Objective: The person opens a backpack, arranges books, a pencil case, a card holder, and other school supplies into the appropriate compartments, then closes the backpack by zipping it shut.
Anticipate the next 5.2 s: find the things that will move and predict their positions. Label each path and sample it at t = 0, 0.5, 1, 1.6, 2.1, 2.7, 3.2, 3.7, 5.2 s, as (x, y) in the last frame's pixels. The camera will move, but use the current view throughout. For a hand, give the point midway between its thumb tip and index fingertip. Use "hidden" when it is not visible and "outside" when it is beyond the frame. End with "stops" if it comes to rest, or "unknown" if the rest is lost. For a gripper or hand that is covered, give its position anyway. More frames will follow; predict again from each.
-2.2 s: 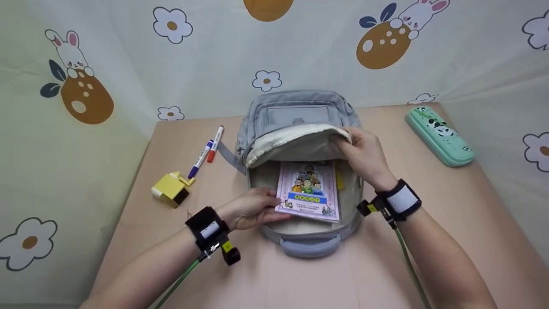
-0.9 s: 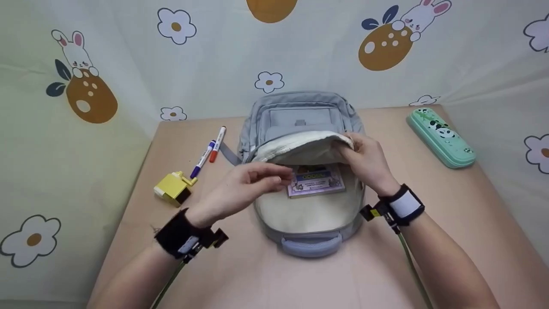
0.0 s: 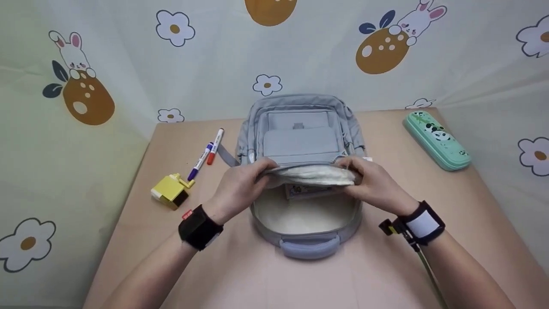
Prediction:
left hand: (271, 174) (271, 204) (272, 224) (271, 231) (266, 218) (238, 173) (240, 174) (238, 174) (232, 195)
right hand: (334, 180) (335, 207) (333, 217) (333, 228) (333, 228) (331, 223) (269, 182) (240, 171) (247, 178)

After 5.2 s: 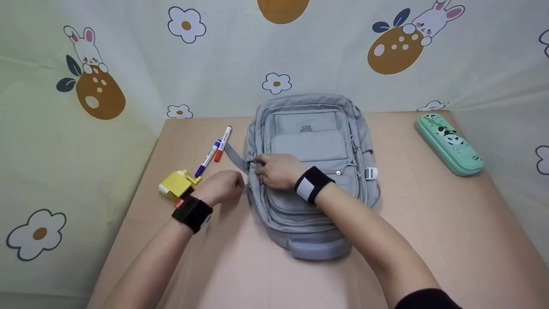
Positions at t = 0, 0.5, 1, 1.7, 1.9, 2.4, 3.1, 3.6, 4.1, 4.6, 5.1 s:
left hand: (239, 193) (245, 186) (242, 190) (248, 208) (248, 208) (247, 216) (267, 235) (266, 238) (267, 238) (278, 241) (296, 245)
right hand: (253, 176) (253, 187) (262, 196) (258, 195) (258, 198) (264, 210) (265, 211) (315, 222) (343, 230) stops

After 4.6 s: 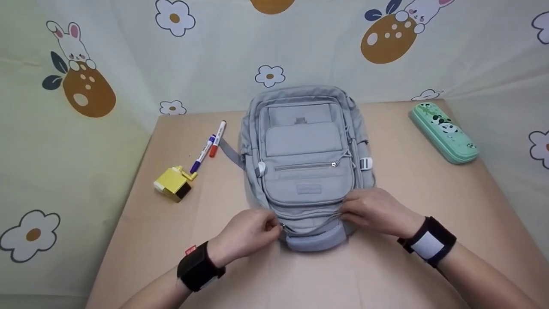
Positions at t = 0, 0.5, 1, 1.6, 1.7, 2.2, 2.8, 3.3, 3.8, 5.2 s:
left hand: (274, 234) (293, 238) (272, 220) (261, 216) (260, 216) (260, 216) (258, 215) (258, 216) (301, 227) (325, 223)
right hand: (337, 219) (337, 218) (337, 220) (333, 221) (324, 221) (292, 230) (313, 228) (348, 218) (347, 219) (370, 201)

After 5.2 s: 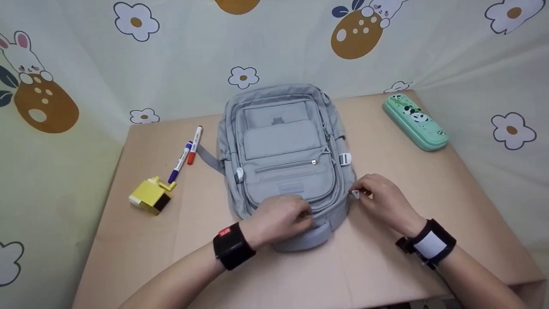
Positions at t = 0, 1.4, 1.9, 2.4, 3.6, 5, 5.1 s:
left hand: (309, 222) (328, 211) (330, 216) (329, 216) (330, 180) stops
right hand: (351, 195) (357, 163) (350, 145) (348, 145) (327, 132) (337, 154) (338, 158)

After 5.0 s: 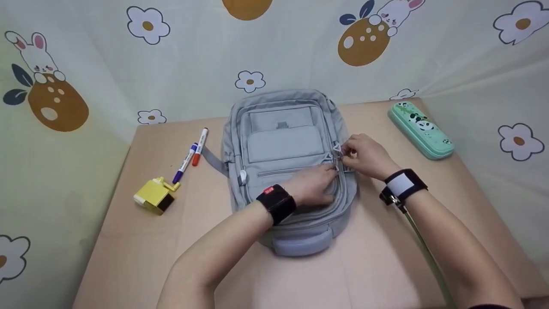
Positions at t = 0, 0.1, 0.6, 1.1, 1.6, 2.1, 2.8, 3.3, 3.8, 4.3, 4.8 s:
left hand: (331, 189) (330, 188) (324, 210) (313, 208) (311, 208) (304, 215) (283, 212) (282, 215) (260, 215) stops
right hand: (341, 160) (342, 164) (341, 167) (343, 167) (349, 187) (347, 193) (349, 202) (332, 215) (332, 214) (328, 218) (293, 223)

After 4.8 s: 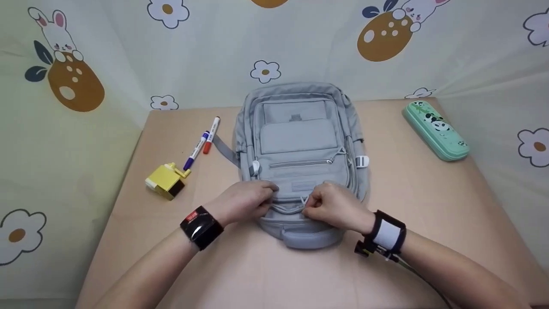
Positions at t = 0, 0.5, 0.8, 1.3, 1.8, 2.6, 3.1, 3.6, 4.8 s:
left hand: (267, 205) (265, 205) (264, 205) (265, 203) (266, 206) (293, 210) (267, 208) (272, 215) (252, 199)
right hand: (304, 216) (319, 206) (349, 196) (343, 203) (340, 200) (340, 200) (342, 200) (333, 203) (308, 210)

